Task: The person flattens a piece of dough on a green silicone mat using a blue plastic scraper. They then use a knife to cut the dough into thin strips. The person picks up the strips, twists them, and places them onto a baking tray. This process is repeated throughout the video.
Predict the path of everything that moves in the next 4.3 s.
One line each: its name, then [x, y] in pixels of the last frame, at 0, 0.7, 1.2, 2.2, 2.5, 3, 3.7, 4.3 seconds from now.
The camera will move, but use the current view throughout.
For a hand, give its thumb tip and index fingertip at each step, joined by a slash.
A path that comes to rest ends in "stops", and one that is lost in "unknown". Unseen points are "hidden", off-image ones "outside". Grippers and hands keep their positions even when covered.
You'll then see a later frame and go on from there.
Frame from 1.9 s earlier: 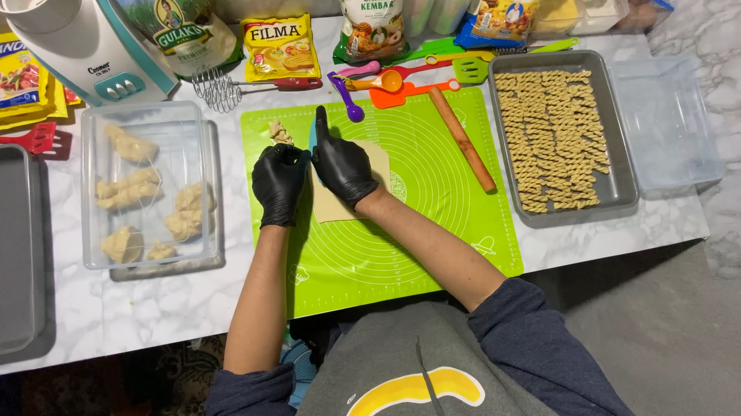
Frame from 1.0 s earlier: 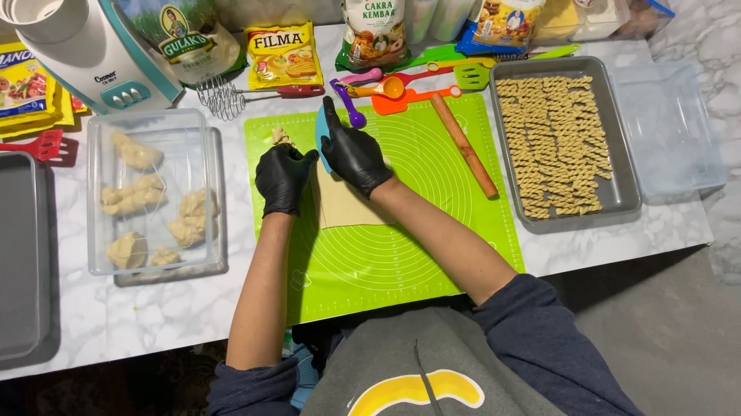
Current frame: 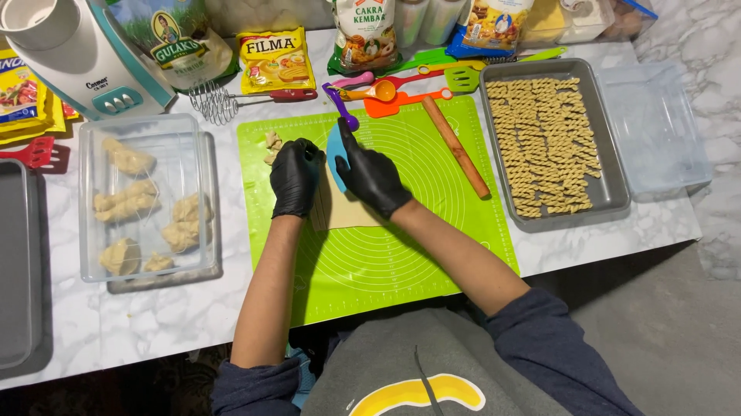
blue plastic dough scraper: [336, 155] [333, 189] [337, 151] [351, 198] [336, 132] [362, 243] [345, 139] [362, 162]
left hand: [322, 154]/[315, 154] [312, 149]/[310, 152] [322, 152]/[313, 151] [332, 153]/[320, 149] [330, 151]/[320, 150] [334, 151]/[323, 148] [337, 150]/[323, 145] [345, 149]/[326, 141]
right hand: [335, 162]/[339, 121] [340, 207]/[336, 167] [337, 158]/[341, 115] [353, 206]/[354, 168] [336, 141]/[342, 109] [367, 256]/[363, 216] [349, 154]/[353, 112] [366, 168]/[367, 127]

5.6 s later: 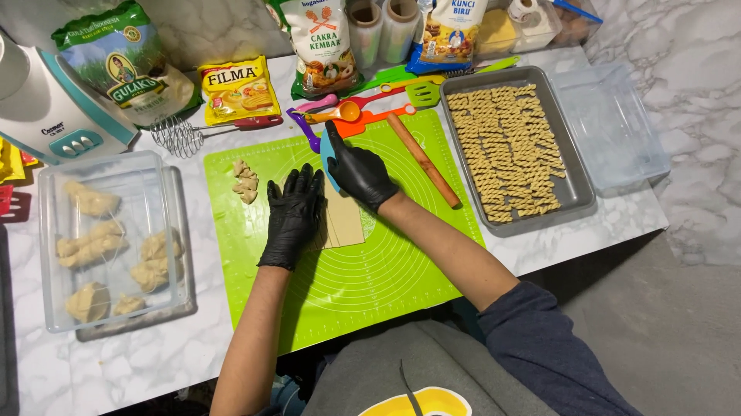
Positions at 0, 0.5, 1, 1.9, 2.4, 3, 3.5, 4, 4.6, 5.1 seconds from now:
blue plastic dough scraper: [328, 156] [342, 210] [347, 183] [370, 253] [336, 151] [387, 270] [403, 218] [409, 211] [389, 148] [392, 148]
strip of dough: hidden hidden hidden hidden hidden hidden hidden [356, 216] [356, 216] [358, 201]
dough edge trimming: hidden hidden hidden hidden hidden [355, 210] [341, 187] [322, 155] [251, 159] [251, 159]
left hand: [321, 198]/[321, 173] [318, 199]/[320, 172] [328, 199]/[330, 174] [335, 197]/[335, 170] [341, 201]/[338, 175] [342, 198]/[340, 172] [352, 177]/[345, 168] [309, 144]/[309, 134] [336, 177]/[334, 167] [363, 177]/[357, 173]
right hand: [332, 159]/[332, 124] [348, 230]/[340, 191] [350, 191]/[348, 151] [374, 266]/[367, 224] [341, 163]/[336, 126] [392, 286]/[380, 245] [406, 220]/[418, 184] [411, 215]/[426, 182] [388, 149]/[384, 124] [388, 215]/[387, 193]

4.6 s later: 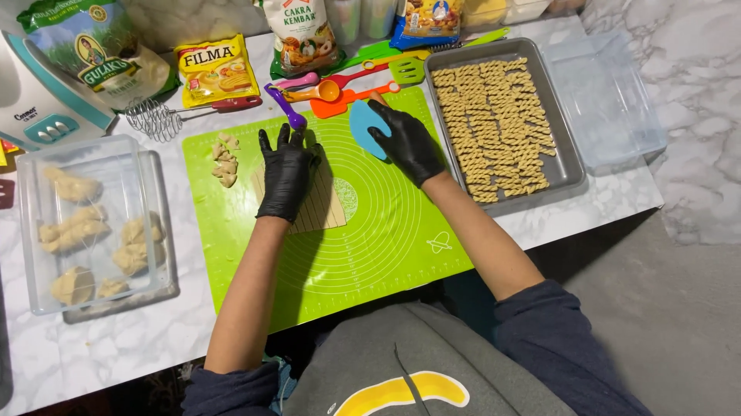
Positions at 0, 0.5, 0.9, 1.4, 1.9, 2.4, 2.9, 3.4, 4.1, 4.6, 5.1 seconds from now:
blue plastic dough scraper: [367, 127] [372, 128] [372, 128] [372, 128] [369, 127] [375, 106] [366, 107] stops
strip of dough: [336, 203] [337, 183] [368, 183] [377, 177] [374, 175] [374, 178] stops
left hand: [319, 159]/[317, 149] [342, 158]/[335, 153] [340, 170]/[337, 150] [344, 184]/[340, 181] [351, 156]/[359, 137] [370, 132]/[377, 106] [341, 186]/[337, 186] [375, 215]/[354, 184] [372, 216]/[362, 183] [367, 200]/[355, 168] [351, 172]/[343, 164]
right hand: [366, 128]/[362, 102] [366, 196]/[365, 174] [375, 193]/[366, 185] [406, 176]/[401, 165] [395, 182]/[394, 160] [401, 175]/[400, 168] [409, 172]/[404, 169] [390, 185]/[384, 159] [387, 206]/[383, 172] [377, 186]/[378, 151] [398, 196]/[391, 186]

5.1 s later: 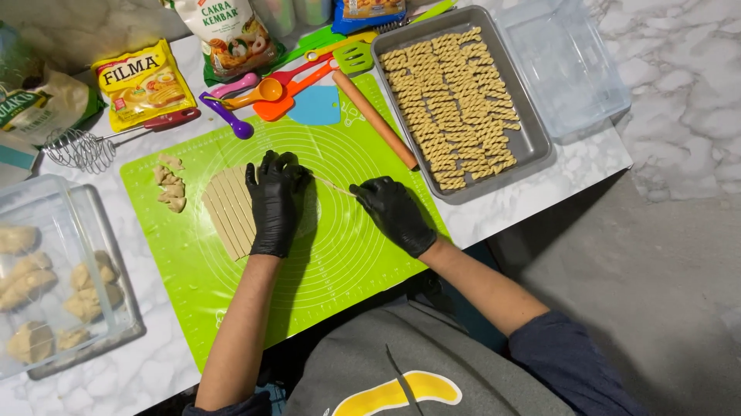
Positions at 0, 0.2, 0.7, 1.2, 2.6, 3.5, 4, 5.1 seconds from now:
strip of dough: [332, 185] [335, 178] [335, 182] [335, 187] [332, 182] [335, 167] [344, 168] [346, 187]
left hand: [310, 177]/[300, 171] [307, 187]/[299, 188] [332, 200]/[318, 169] [308, 187]/[304, 181] [302, 180]/[298, 153] [335, 167]/[330, 142] [353, 176]/[346, 154] [334, 194]/[339, 180]
right hand: [362, 197]/[353, 188] [363, 170]/[365, 166] [339, 194]/[336, 156] [374, 195]/[365, 189] [366, 193]/[364, 186] [344, 167]/[331, 164] [340, 160]/[344, 138] [360, 174]/[351, 166]

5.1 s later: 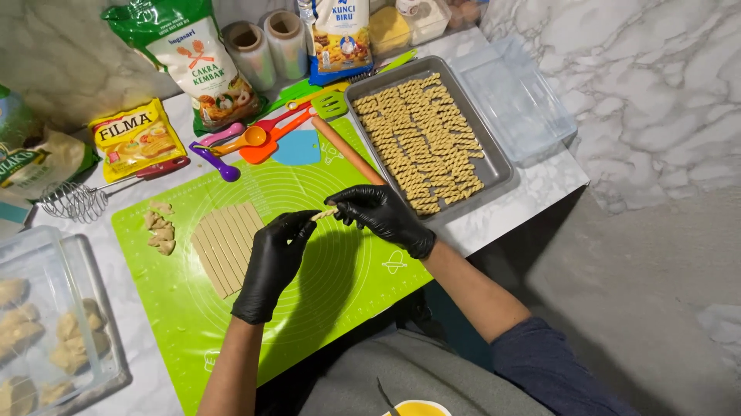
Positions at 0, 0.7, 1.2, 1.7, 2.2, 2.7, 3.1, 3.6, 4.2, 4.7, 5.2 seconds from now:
blue plastic dough scraper: [296, 148] [296, 148] [296, 148] [289, 147] [297, 176] [302, 182] [364, 262] [377, 286] [303, 210] [282, 178] [312, 157]
strip of dough: [324, 214] [318, 211] [310, 205] [313, 208] [314, 210] [316, 217] [315, 222] [317, 222] [314, 223] [312, 225] [318, 220]
left hand: [315, 221]/[318, 208] [307, 225]/[305, 205] [300, 220]/[299, 212] [306, 218]/[299, 218] [301, 224]/[299, 221] [303, 233]/[296, 228] [300, 232]/[299, 228] [303, 232]/[302, 228] [299, 230]/[297, 232] [272, 223]/[271, 219] [313, 245]/[299, 209]
right hand: [336, 200]/[328, 194] [333, 204]/[326, 190] [318, 195]/[318, 195] [297, 162]/[305, 124] [303, 180]/[303, 140] [301, 193]/[283, 171] [358, 275]/[361, 246] [374, 319]/[365, 254] [299, 220]/[305, 200] [276, 177]/[291, 162] [318, 227]/[309, 209]

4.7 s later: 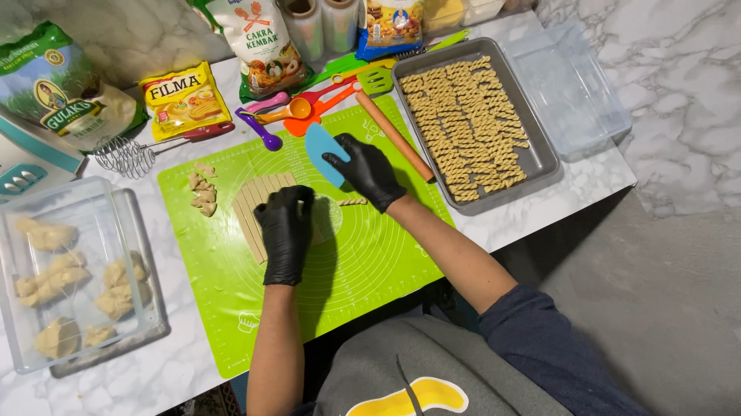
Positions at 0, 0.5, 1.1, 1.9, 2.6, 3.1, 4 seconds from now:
blue plastic dough scraper: [324, 154] [356, 135] stops
strip of dough: [352, 202] [359, 198] [357, 201] [523, 155] [529, 150] stops
strip of dough: [292, 180] [292, 180] [292, 180] [292, 180] [292, 180] [292, 180] [356, 194]
left hand: [313, 197]/[313, 193] [352, 222]/[341, 185] [366, 232]/[340, 200] [260, 230]/[248, 206] [288, 238]/[265, 205] [284, 192]/[283, 178] [325, 175]/[324, 161]
right hand: [321, 151]/[336, 138] [358, 205]/[351, 186] [365, 200]/[366, 192] [497, 154]/[495, 139] [533, 151]/[538, 147] [451, 197]/[448, 189] [325, 230]/[319, 217]

